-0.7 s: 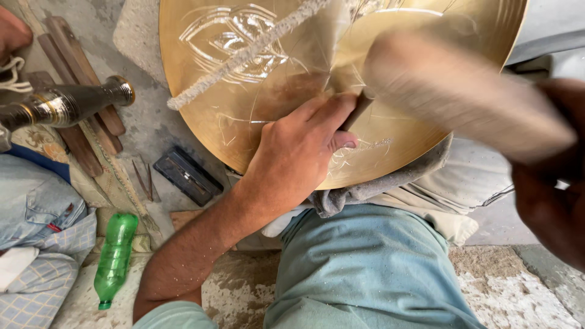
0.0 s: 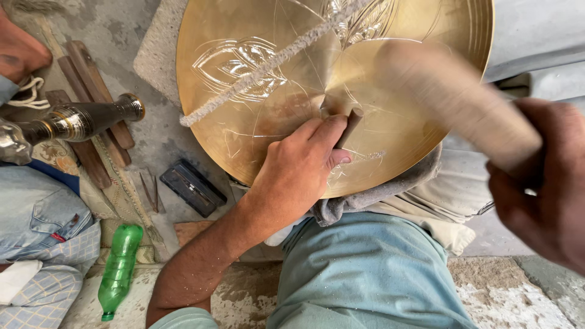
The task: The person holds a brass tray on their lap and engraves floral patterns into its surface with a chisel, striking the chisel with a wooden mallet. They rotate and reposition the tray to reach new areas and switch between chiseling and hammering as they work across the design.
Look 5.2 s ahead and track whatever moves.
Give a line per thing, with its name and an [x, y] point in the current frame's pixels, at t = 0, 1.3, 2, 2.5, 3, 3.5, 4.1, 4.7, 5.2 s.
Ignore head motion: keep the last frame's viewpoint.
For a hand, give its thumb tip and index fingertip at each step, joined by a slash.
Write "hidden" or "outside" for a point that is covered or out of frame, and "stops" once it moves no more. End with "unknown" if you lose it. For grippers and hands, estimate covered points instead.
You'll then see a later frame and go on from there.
wooden mallet: [466, 108] [548, 204] [484, 118] [439, 102] [335, 139] [335, 150] [461, 59] [539, 172] outside
metal engraving chisel: [348, 128] [419, 158] [387, 133] [341, 143] hidden hidden [350, 124] [413, 155] [414, 143]
left hand: [351, 158]/[345, 125] [394, 152]/[433, 143] [379, 150]/[390, 120] [360, 143]/[343, 130] [342, 151]/[321, 149] [333, 166]/[330, 160] [370, 143]/[349, 126] [385, 154]/[398, 147] [389, 145]/[420, 127]
right hand: [496, 170]/[500, 111] [503, 202]/[559, 178] [559, 152]/[545, 106] [558, 119]/[511, 57] [469, 139]/[405, 70] [491, 150]/[423, 76] [569, 116]/[546, 45] [517, 197]/[547, 169] [527, 194]/[578, 177]

